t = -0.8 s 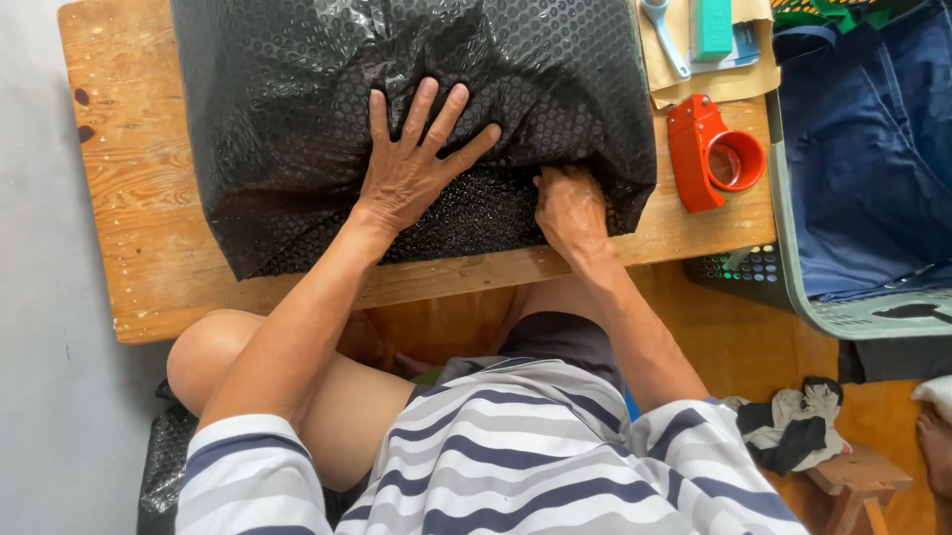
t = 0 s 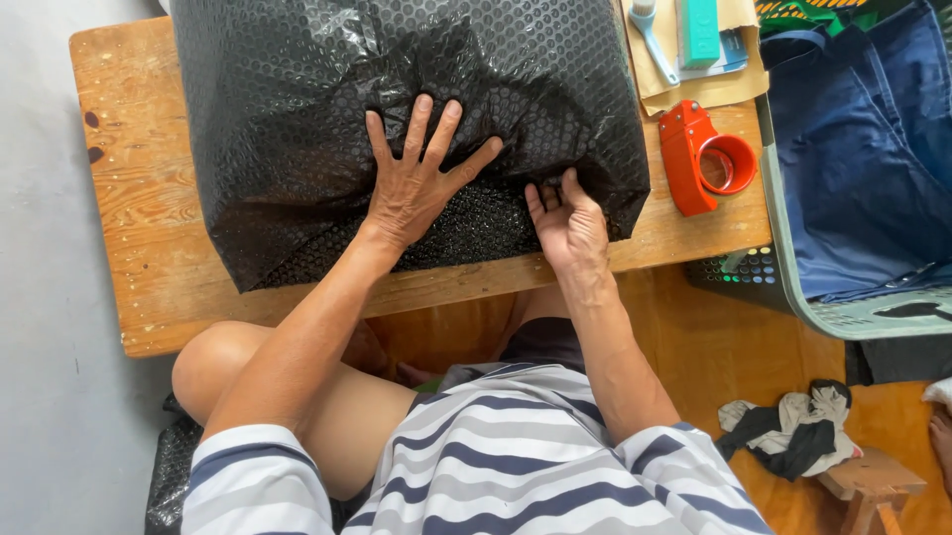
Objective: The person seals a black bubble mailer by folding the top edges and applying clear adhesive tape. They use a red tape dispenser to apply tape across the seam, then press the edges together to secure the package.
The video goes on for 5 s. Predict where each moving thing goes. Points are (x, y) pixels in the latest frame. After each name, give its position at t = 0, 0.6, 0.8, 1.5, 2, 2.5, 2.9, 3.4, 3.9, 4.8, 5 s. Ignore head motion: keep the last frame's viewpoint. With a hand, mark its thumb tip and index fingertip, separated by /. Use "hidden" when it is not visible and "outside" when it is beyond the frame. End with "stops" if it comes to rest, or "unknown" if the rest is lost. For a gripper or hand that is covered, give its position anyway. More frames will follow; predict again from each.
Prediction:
black bubble mailer package: (414, 125) (412, 128) (411, 130) (413, 125) (411, 139) (409, 131) (402, 135) (392, 120) (383, 108) (392, 91) (396, 89)
left hand: (404, 155)/(499, 143) (422, 158)/(508, 161) (423, 159)/(507, 162) (420, 163)/(503, 164) (445, 163)/(473, 156) (452, 176)/(454, 170) (433, 163)/(429, 177) (425, 164)/(447, 135) (427, 154)/(422, 169) (365, 186)/(349, 96) (333, 201)/(272, 86)
right hand: (566, 169)/(574, 164) (569, 182)/(551, 190) (596, 197)/(587, 186) (626, 168)/(573, 170) (464, 255)/(458, 260) (468, 254)/(463, 269) (453, 252)/(453, 259) (454, 206)/(431, 209) (427, 190)/(428, 193) (438, 160)/(425, 166) (439, 160)/(428, 166)

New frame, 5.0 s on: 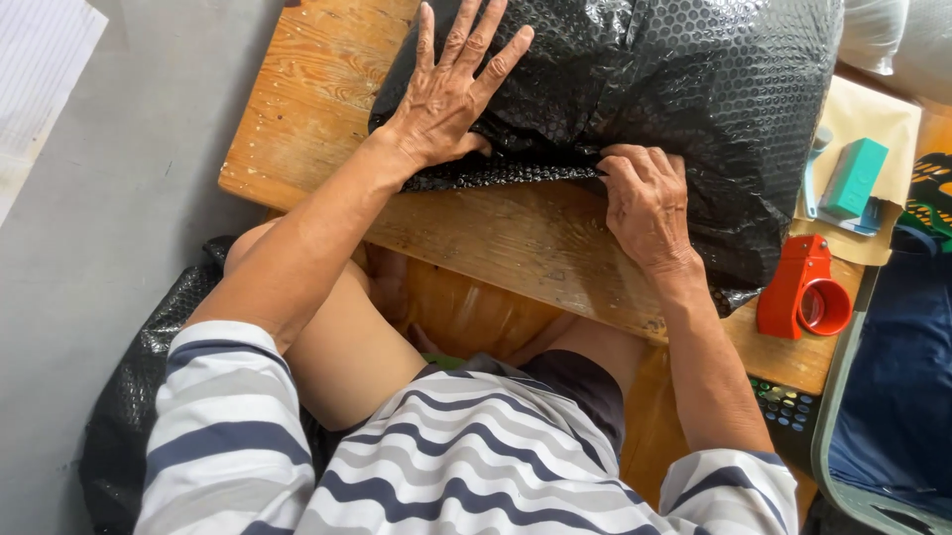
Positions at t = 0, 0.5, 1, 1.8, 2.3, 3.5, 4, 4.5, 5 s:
black bubble mailer package: (622, 92) (617, 89) (626, 89) (620, 92) (619, 94) (617, 96) (603, 96) stops
left hand: (492, 154)/(527, 32) (450, 122)/(512, 36) (422, 127)/(380, 26) (426, 126)/(371, 97) (424, 137)/(371, 96) (456, 168)/(443, 174) (458, 173)/(450, 179) (554, 217)/(534, 149) (566, 150)/(559, 151)
right hand: (616, 170)/(604, 169) (613, 169)/(603, 175) (609, 169)/(602, 177) (608, 169)/(604, 178) (608, 168)/(607, 175) (608, 168)/(606, 171) (596, 168)/(600, 172) (607, 168)/(603, 167) (609, 170)/(605, 167)

